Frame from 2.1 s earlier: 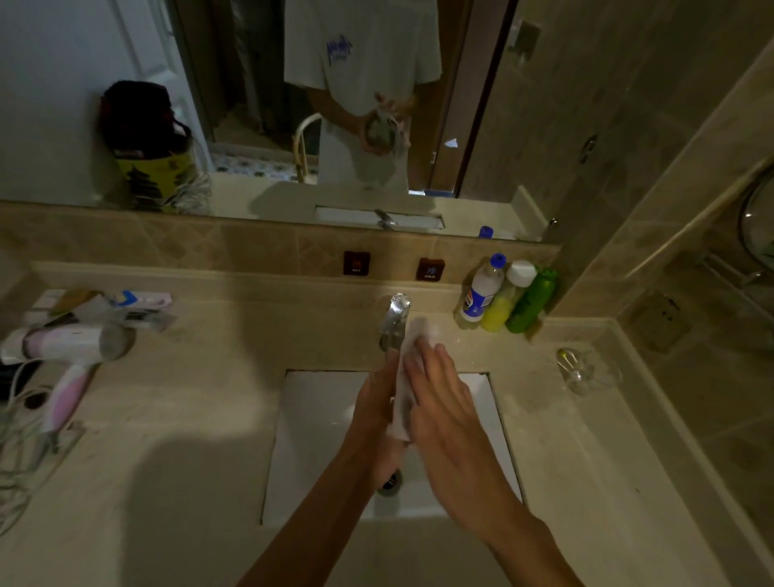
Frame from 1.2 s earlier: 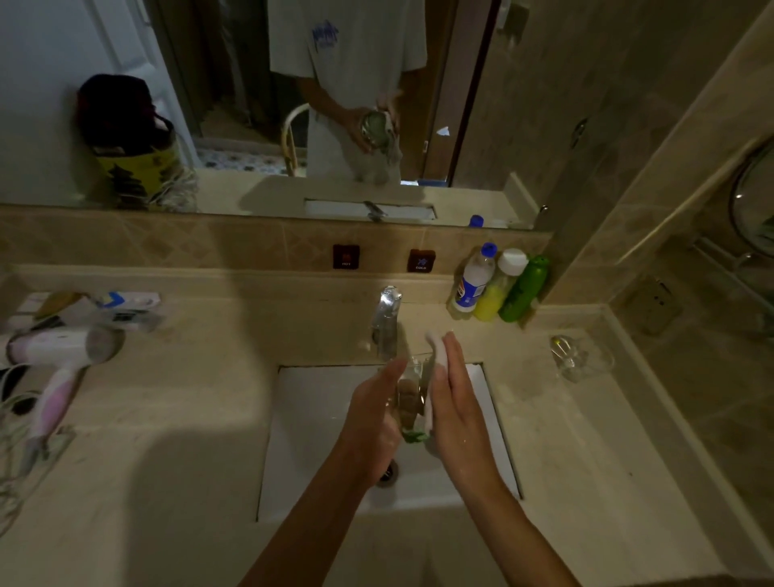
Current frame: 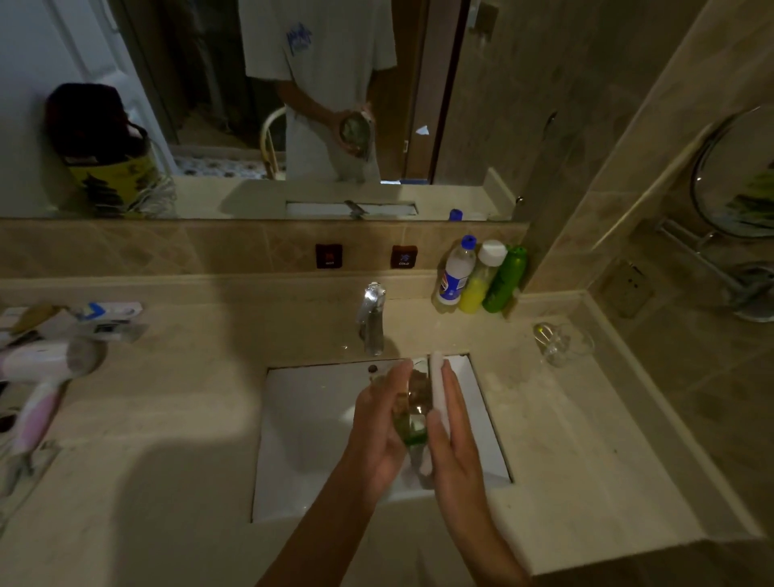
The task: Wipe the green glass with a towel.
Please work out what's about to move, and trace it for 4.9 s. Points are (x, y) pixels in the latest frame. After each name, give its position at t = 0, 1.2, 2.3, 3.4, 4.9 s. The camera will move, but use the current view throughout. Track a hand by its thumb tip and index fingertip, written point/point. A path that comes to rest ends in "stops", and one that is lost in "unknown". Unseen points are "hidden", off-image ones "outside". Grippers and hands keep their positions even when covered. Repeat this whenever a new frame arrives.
green glass: (414, 405) (417, 390) (464, 408) (518, 383) (514, 338)
small pale towel: (435, 402) (463, 453) (544, 436) stops
left hand: (418, 368)/(429, 376) (434, 411)/(410, 359) (460, 384)/(449, 382) (449, 379)/(488, 388) (412, 480)/(406, 495)
right hand: (431, 404)/(444, 361) (478, 413)/(450, 405) (519, 456)/(516, 409) (509, 395)/(509, 366) (511, 356)/(526, 326)

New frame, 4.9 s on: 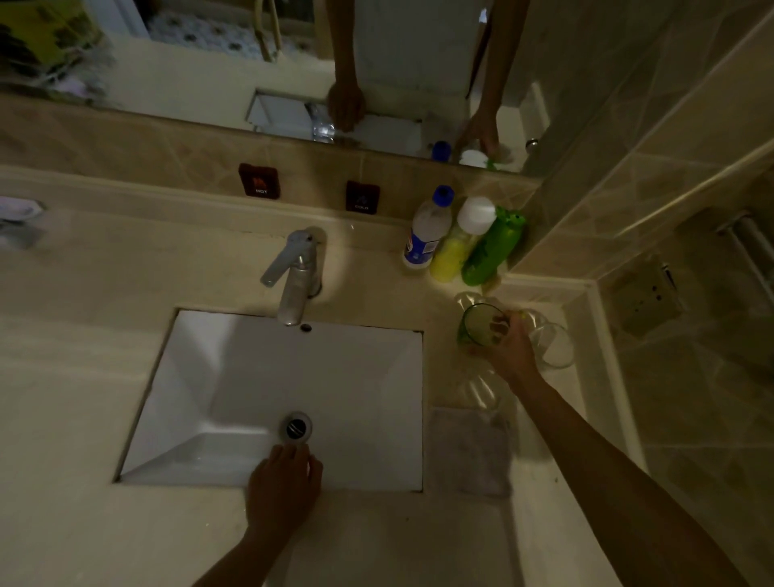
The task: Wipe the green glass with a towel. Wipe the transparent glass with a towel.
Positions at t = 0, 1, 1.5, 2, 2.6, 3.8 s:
transparent glass: (547, 344) (550, 350) (557, 358) (427, 460) (272, 426) (248, 432)
small pale towel: (470, 451) (470, 451) (470, 451) (470, 451) (470, 451) (458, 437)
left hand: (310, 467)/(302, 478) (310, 469)/(303, 475) (313, 459)/(305, 461) (316, 444)/(322, 437) (290, 448)/(262, 375) (251, 403)/(276, 415)
right hand: (465, 352)/(499, 316) (530, 374)/(575, 350) (532, 373)/(570, 348) (403, 470)/(436, 420) (325, 433)/(286, 422) (488, 424)/(473, 412)

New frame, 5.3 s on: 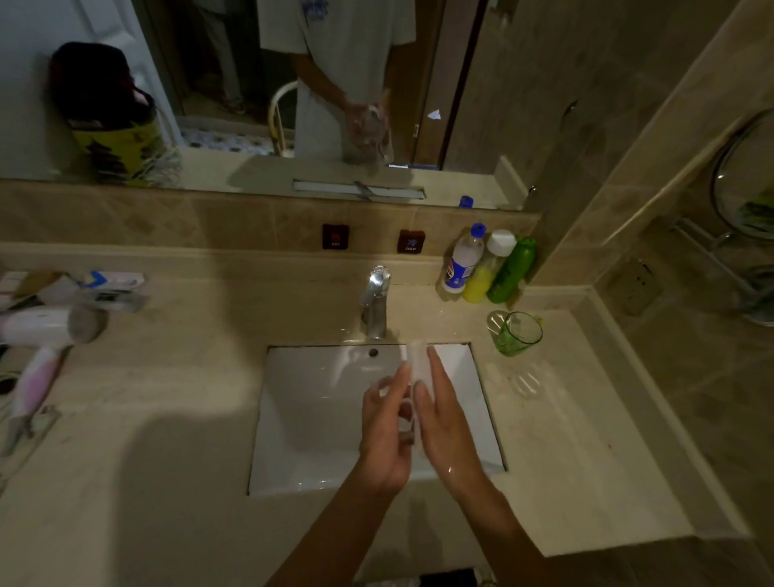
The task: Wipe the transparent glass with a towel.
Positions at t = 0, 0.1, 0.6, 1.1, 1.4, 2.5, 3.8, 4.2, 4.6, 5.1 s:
transparent glass: (400, 409) (397, 411) (413, 406) (428, 394) (402, 400) (401, 395) (393, 386) (412, 382) (402, 382) (387, 393)
small pale towel: (420, 378) (415, 391) (436, 391) (454, 387) (426, 382) (422, 369) (414, 372) (428, 373) (429, 374) (408, 382)
left hand: (410, 367)/(411, 372) (403, 367)/(412, 370) (419, 368)/(431, 378) (421, 365)/(446, 375) (417, 367)/(428, 373) (413, 368)/(412, 364) (404, 349)/(413, 353) (407, 357)/(430, 364) (401, 354)/(418, 365) (396, 360)/(412, 368)
right hand: (417, 380)/(425, 350) (413, 408)/(429, 364) (433, 370)/(434, 348) (454, 358)/(444, 346) (426, 396)/(441, 357) (416, 379)/(438, 339) (412, 389)/(432, 347) (430, 341)/(421, 331) (427, 351)/(431, 338) (403, 386)/(421, 353)

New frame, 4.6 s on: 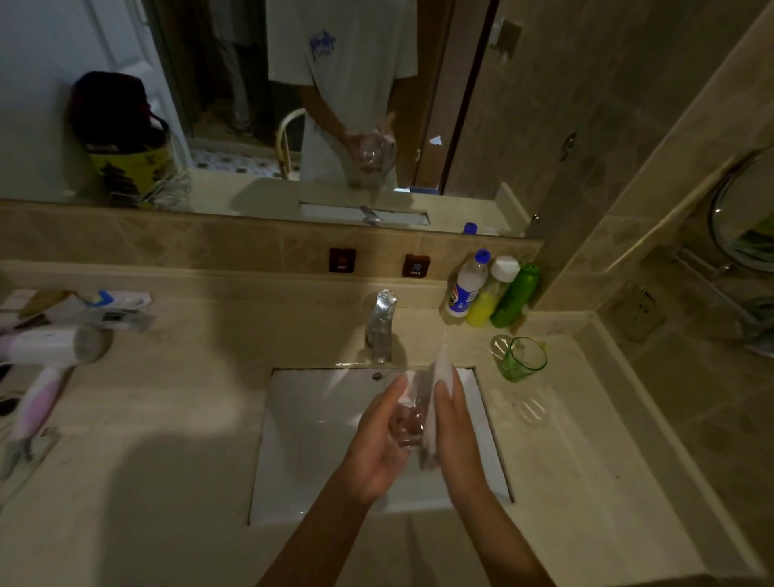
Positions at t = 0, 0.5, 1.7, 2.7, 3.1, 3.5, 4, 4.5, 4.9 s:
transparent glass: (411, 410) (395, 421) (418, 444) (418, 458) (424, 448) (427, 439) (425, 449) (431, 453) (422, 444)
small pale towel: (438, 402) (416, 410) (442, 407) (440, 472) (436, 458) (438, 453) (444, 463) (448, 468) (436, 457)
left hand: (410, 382)/(427, 393) (404, 388)/(420, 395) (416, 397)/(447, 417) (460, 440)/(446, 451) (423, 415)/(426, 454) (416, 429)/(419, 419) (413, 434)/(418, 424) (422, 445)/(421, 430) (415, 449)/(415, 432)
right hand: (437, 379)/(439, 365) (413, 414)/(430, 381) (446, 372)/(431, 373) (417, 501)/(406, 460) (404, 490)/(403, 452) (406, 485)/(408, 442) (416, 490)/(408, 445) (424, 502)/(410, 456) (412, 491)/(410, 451)

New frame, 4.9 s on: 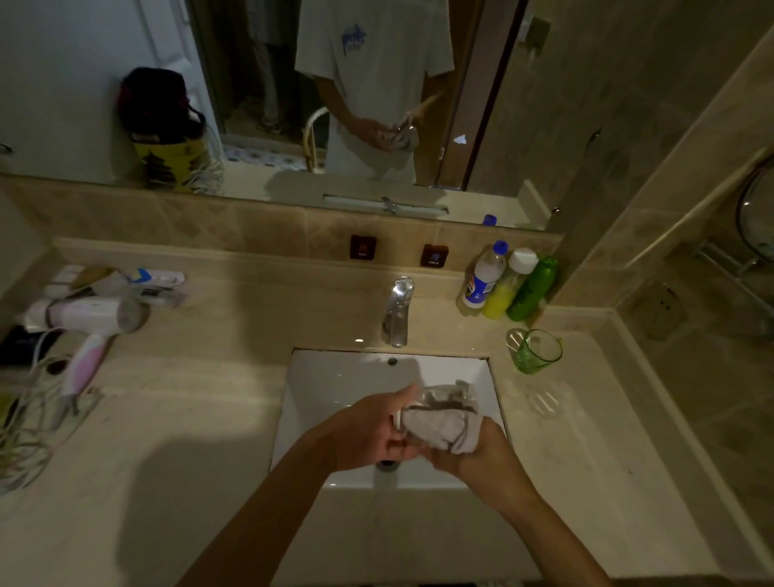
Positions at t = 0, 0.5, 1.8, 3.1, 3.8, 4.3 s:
transparent glass: (433, 415) (430, 415) (441, 406) (413, 410) (424, 374) (428, 392)
small pale towel: (445, 426) (443, 425) (457, 421) (475, 391) (450, 353) (457, 368)
left hand: (426, 418)/(426, 405) (422, 385)/(431, 413) (435, 405)/(440, 384) (422, 372)/(434, 381) (436, 341)/(438, 341) (454, 368)/(427, 354)
right hand: (421, 456)/(420, 419) (421, 456)/(417, 422) (439, 451)/(421, 410) (469, 392)/(462, 380) (453, 349)/(465, 316) (455, 373)/(467, 342)

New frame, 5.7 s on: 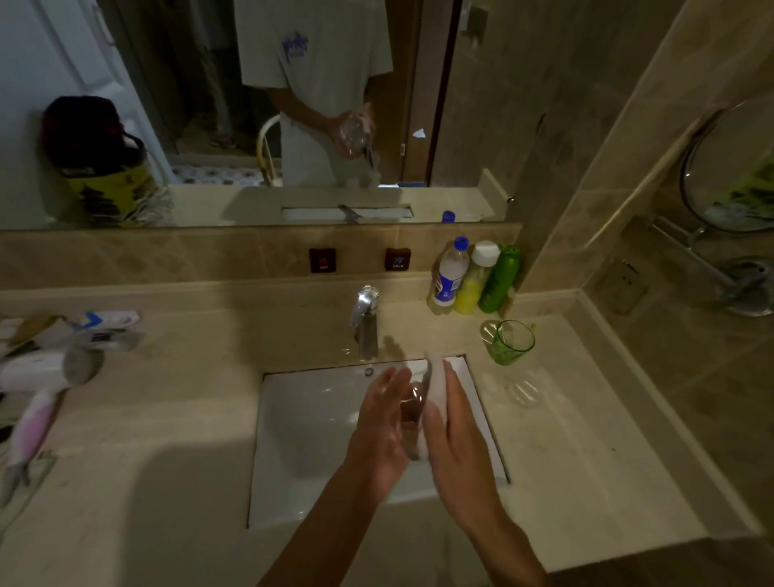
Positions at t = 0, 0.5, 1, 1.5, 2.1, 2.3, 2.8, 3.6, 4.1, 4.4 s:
transparent glass: (411, 414) (440, 400) (446, 409) (473, 399) (478, 388) (482, 398) (485, 397) (522, 386) (562, 369) (568, 364)
small pale towel: (434, 393) (456, 442) (470, 450) (499, 451) (553, 401) (544, 403) (537, 422) stops
left hand: (418, 369)/(432, 379) (460, 427)/(436, 367) (461, 440)/(438, 376) (498, 423)/(461, 367) (491, 383)/(453, 372) (487, 384)/(460, 383) (496, 369)/(464, 383) (457, 376)/(496, 387) (436, 469)/(428, 490) (434, 485)/(426, 508)
right hand: (429, 401)/(441, 360) (461, 413)/(444, 394) (487, 409)/(462, 396) (506, 422)/(510, 428) (563, 400)/(561, 399) (549, 399)/(535, 385) (520, 388)/(511, 399) (514, 403)/(512, 371) (551, 386)/(564, 350) (557, 382)/(567, 347)

